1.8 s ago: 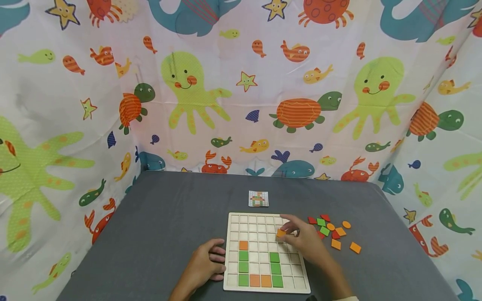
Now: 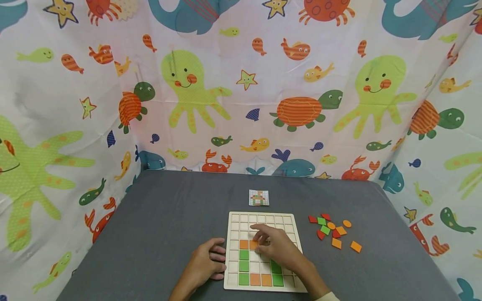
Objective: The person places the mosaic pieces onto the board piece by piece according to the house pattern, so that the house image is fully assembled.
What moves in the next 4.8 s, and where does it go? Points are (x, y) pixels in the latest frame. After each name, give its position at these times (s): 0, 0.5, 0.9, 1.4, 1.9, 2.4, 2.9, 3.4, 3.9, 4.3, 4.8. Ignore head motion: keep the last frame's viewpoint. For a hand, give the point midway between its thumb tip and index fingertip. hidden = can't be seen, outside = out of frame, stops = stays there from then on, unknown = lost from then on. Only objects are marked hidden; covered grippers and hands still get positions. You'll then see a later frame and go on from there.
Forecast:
orange square tile: (337, 243) (337, 243) (337, 243) (337, 243) (337, 243) (337, 243) (336, 243) (335, 243) (328, 236) (312, 232) (295, 232)
right hand: (255, 237) (270, 231) (290, 227) (309, 225) (326, 226) (337, 229) (341, 234) (341, 235) (332, 228) (316, 224) (298, 225)

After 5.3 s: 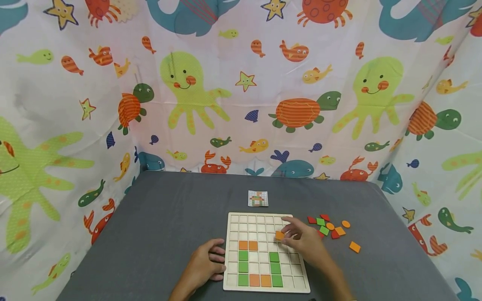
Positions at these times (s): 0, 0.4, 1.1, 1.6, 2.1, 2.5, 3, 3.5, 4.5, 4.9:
orange square tile: (279, 236) (271, 239) (264, 245) stops
right hand: (282, 228) (274, 231) (265, 236) (265, 237) (280, 232) (297, 226) (318, 223) (337, 228) (354, 237) (357, 239)

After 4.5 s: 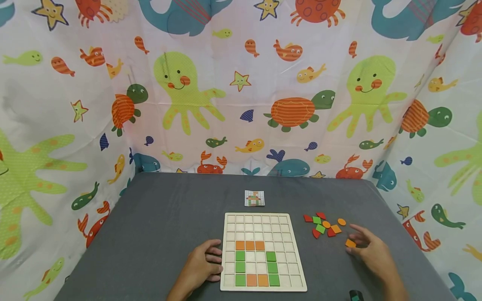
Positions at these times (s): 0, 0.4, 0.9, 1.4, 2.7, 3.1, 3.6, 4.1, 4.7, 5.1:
orange square tile: (350, 243) (350, 244) (348, 241) (332, 235) (283, 237) (274, 242) (271, 245) stops
right hand: (350, 235) (353, 237) (351, 234) (335, 228) (285, 229) (276, 235) (271, 236) (271, 236) (292, 226) (305, 224)

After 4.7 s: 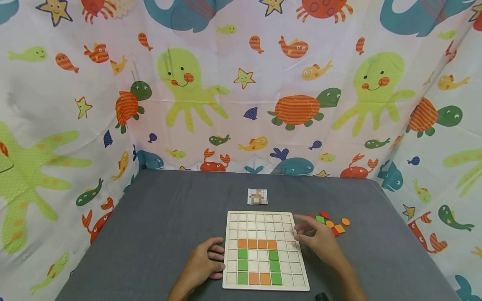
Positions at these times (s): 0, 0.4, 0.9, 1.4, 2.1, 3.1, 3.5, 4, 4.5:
red quarter-circle tile: (319, 233) (319, 233) (319, 233) (319, 233) (316, 238) (297, 237) (288, 239) (282, 243) (281, 245)
right hand: (296, 225) (309, 223) (318, 223) (321, 225) (317, 230) (297, 228) (287, 231) (281, 235) (281, 236)

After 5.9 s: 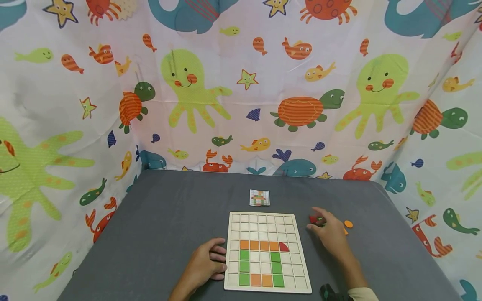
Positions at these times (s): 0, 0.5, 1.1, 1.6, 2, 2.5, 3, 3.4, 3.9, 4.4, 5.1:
red quarter-circle tile: (313, 220) (312, 220) (311, 221) (304, 223) (293, 223) (276, 228) (259, 234) (248, 240) (239, 244) (235, 245) (234, 246)
right hand: (311, 215) (313, 214) (313, 215) (306, 215) (295, 215) (279, 220) (262, 224) (249, 230) (240, 234) (236, 236) (235, 238)

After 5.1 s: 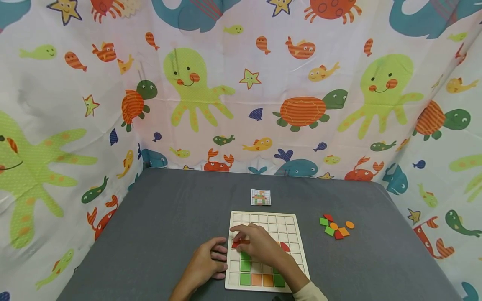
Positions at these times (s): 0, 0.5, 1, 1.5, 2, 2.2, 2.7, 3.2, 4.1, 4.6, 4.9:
red mosaic tile: (328, 217) (328, 217) (328, 217) (328, 217) (328, 217) (328, 217) (329, 217) (327, 218) (325, 221) (314, 214) (300, 213)
right hand: (237, 237) (255, 226) (280, 214) (304, 209) (323, 209) (328, 211) (329, 215) (330, 215) (326, 215) (315, 209) (300, 208)

